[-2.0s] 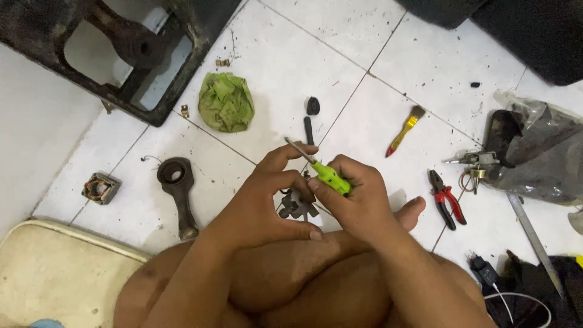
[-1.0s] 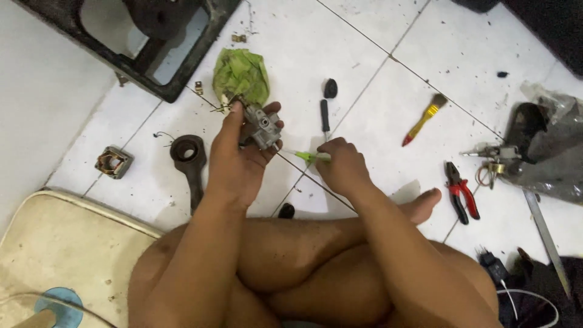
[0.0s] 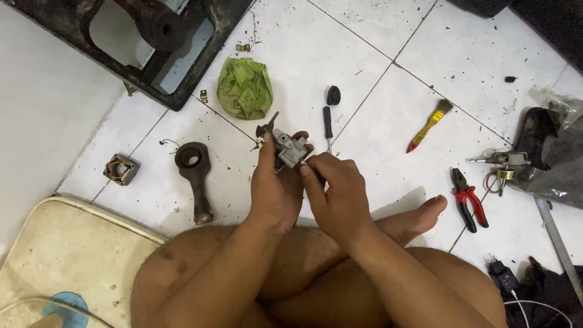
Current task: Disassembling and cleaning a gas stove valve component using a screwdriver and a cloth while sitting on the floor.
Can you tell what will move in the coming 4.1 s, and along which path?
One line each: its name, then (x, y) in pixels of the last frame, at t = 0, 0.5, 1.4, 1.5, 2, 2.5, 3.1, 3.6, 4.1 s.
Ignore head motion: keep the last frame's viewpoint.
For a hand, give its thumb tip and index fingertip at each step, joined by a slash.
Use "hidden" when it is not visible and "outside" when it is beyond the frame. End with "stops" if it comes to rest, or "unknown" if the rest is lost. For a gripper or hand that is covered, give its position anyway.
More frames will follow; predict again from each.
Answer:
gray metal gas valve: (288, 149) (283, 154) (249, 135) (239, 130) (241, 130) (242, 131) (240, 129) (244, 126) (247, 119)
lime green screwdriver: hidden hidden (320, 155) (328, 146) (304, 182) (299, 186) (299, 181) (300, 169) (301, 177)
left hand: (268, 134)/(291, 137) (253, 137)/(288, 145) (216, 119)/(260, 117) (211, 115)/(250, 111) (212, 117)/(248, 112) (228, 124)/(242, 103) (250, 131)/(240, 111) (253, 123)/(247, 106) (256, 114)/(249, 94)
right hand: (306, 162)/(303, 178) (332, 156)/(320, 176) (324, 169)/(329, 161) (335, 164)/(331, 159) (325, 197)/(311, 203) (322, 193)/(306, 211) (314, 194)/(309, 211) (302, 179)/(313, 174) (313, 169)/(297, 186)

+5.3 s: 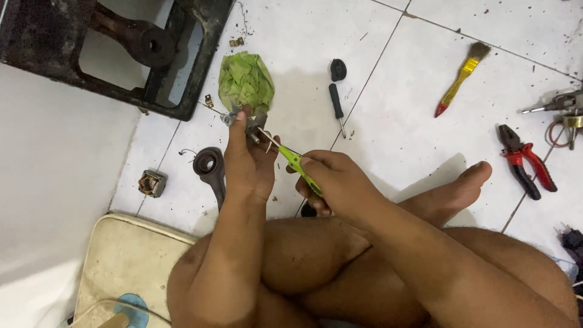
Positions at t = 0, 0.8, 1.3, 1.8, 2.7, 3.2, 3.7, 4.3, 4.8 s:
gray metal gas valve: (249, 123) (249, 124) (251, 126) (255, 128) (259, 131) (259, 130) (258, 128) (250, 127) (258, 120)
lime green screwdriver: (293, 159) (293, 157) (293, 154) (293, 163) (296, 158) (296, 167) (298, 156) (307, 148) (294, 164)
left hand: (240, 113)/(248, 106) (239, 111)/(251, 105) (243, 114)/(251, 107) (246, 117)/(254, 109) (254, 120)/(259, 115) (252, 120)/(257, 112) (253, 122)/(252, 111) (222, 117)/(252, 119) (229, 113)/(264, 107)
right hand: (307, 161)/(291, 170) (306, 160)/(297, 167) (301, 165)/(306, 161) (305, 159)/(290, 168) (301, 161)/(308, 168) (306, 158)/(292, 170) (302, 159)/(308, 162) (314, 161)/(307, 149) (304, 172)/(292, 166)

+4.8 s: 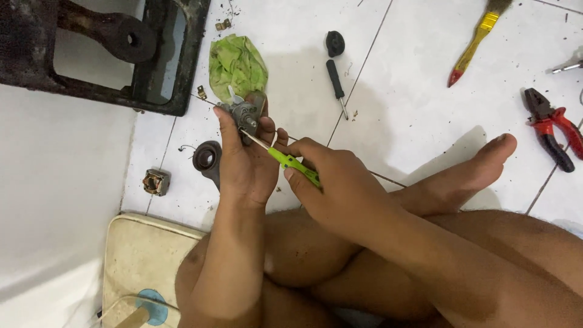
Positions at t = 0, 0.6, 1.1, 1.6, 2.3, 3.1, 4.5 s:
gray metal gas valve: (245, 113) (246, 112) (256, 111) (258, 111) (256, 109) (253, 107) (257, 120)
lime green screwdriver: (284, 159) (285, 169) (286, 161) (287, 155) (286, 162) (286, 171) (302, 160)
left hand: (210, 109)/(252, 97) (216, 108)/(249, 88) (230, 107)/(255, 88) (235, 108)/(258, 90) (238, 110)/(255, 87) (232, 106)/(249, 83) (226, 108)/(258, 108)
right hand: (294, 168)/(283, 161) (299, 159)/(280, 173) (304, 163)/(285, 176) (305, 158)/(290, 170) (301, 164)/(287, 179) (295, 160)/(279, 177) (306, 164)/(303, 166)

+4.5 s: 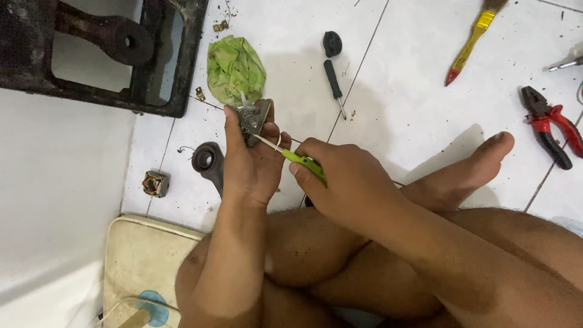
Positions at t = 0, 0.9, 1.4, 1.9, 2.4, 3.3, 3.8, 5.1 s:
gray metal gas valve: (251, 119) (240, 119) (287, 156) (289, 152) (294, 123) (313, 165) (314, 164) (303, 130)
lime green screwdriver: (297, 159) (312, 161) (313, 136) (308, 133) (310, 109) (344, 145) (341, 142) (382, 84)
left hand: (220, 107)/(252, 107) (277, 125)/(218, 84) (292, 181)/(281, 101) (307, 175)/(274, 95) (301, 150)/(254, 87) (315, 205)/(289, 123) (320, 201)/(291, 126) (320, 135)/(287, 115)
right hand: (301, 163)/(298, 165) (317, 167)/(322, 159) (299, 190)/(292, 82) (301, 174)/(291, 101) (291, 148)/(302, 84) (324, 189)/(334, 113) (323, 183)/(330, 112) outside

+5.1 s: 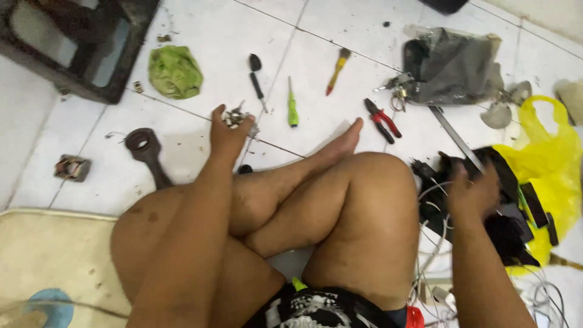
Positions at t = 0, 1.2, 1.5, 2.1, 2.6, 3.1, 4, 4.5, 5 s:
gray metal gas valve: (238, 119) (263, 109) (266, 106) (266, 108) (264, 95) (258, 91) (255, 77) (254, 80) (261, 93)
left hand: (252, 121)/(225, 108) (262, 96)/(247, 96) (261, 94)/(260, 91) (261, 93)/(249, 87) (258, 97)/(251, 81) (257, 99)/(240, 74) (267, 88)/(239, 53) (256, 93)/(232, 51) (226, 85)/(212, 56)
right hand: (458, 171)/(483, 164) (260, 116)/(263, 92) (256, 111)/(273, 69) (258, 123)/(267, 83) (255, 114)/(269, 67) (254, 111)/(264, 66) (261, 102)/(265, 58) (265, 98)/(263, 70) (281, 80)/(262, 83)

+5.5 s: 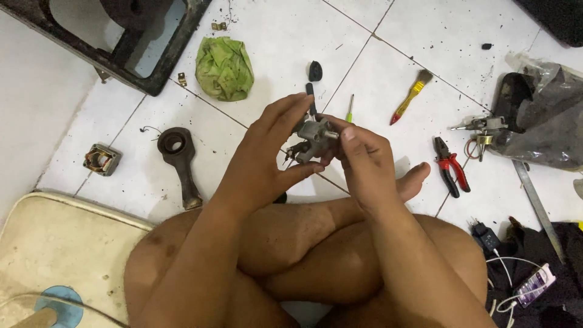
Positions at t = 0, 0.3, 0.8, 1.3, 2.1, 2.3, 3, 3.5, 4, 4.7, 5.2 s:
gray metal gas valve: (314, 138) (308, 138) (233, 84) (238, 109) (245, 241) (257, 251) (264, 260) (270, 265) (276, 265) (317, 300) (317, 296)
lime green screwdriver: (350, 115) (350, 115) (350, 115) (347, 119) (332, 292) (316, 295) (310, 301) (319, 283) (322, 284) (344, 317) (342, 314)
left hand: (319, 170)/(312, 101) (309, 163)/(305, 97) (240, 91)/(230, 74) (254, 118)/(231, 85) (260, 244)/(240, 222) (269, 258)/(258, 235) (275, 267)/(267, 243) (282, 270)/(284, 244) (293, 275)/(291, 248) (330, 317)/(333, 293) (329, 307)/(334, 284)
right hand: (347, 132)/(321, 120) (334, 143)/(322, 120) (390, 102)/(383, 90) (352, 133)/(357, 133) (352, 323)/(349, 294) outside/(330, 301) outside/(324, 309) (339, 280)/(345, 313) (338, 293)/(345, 316) outside outside

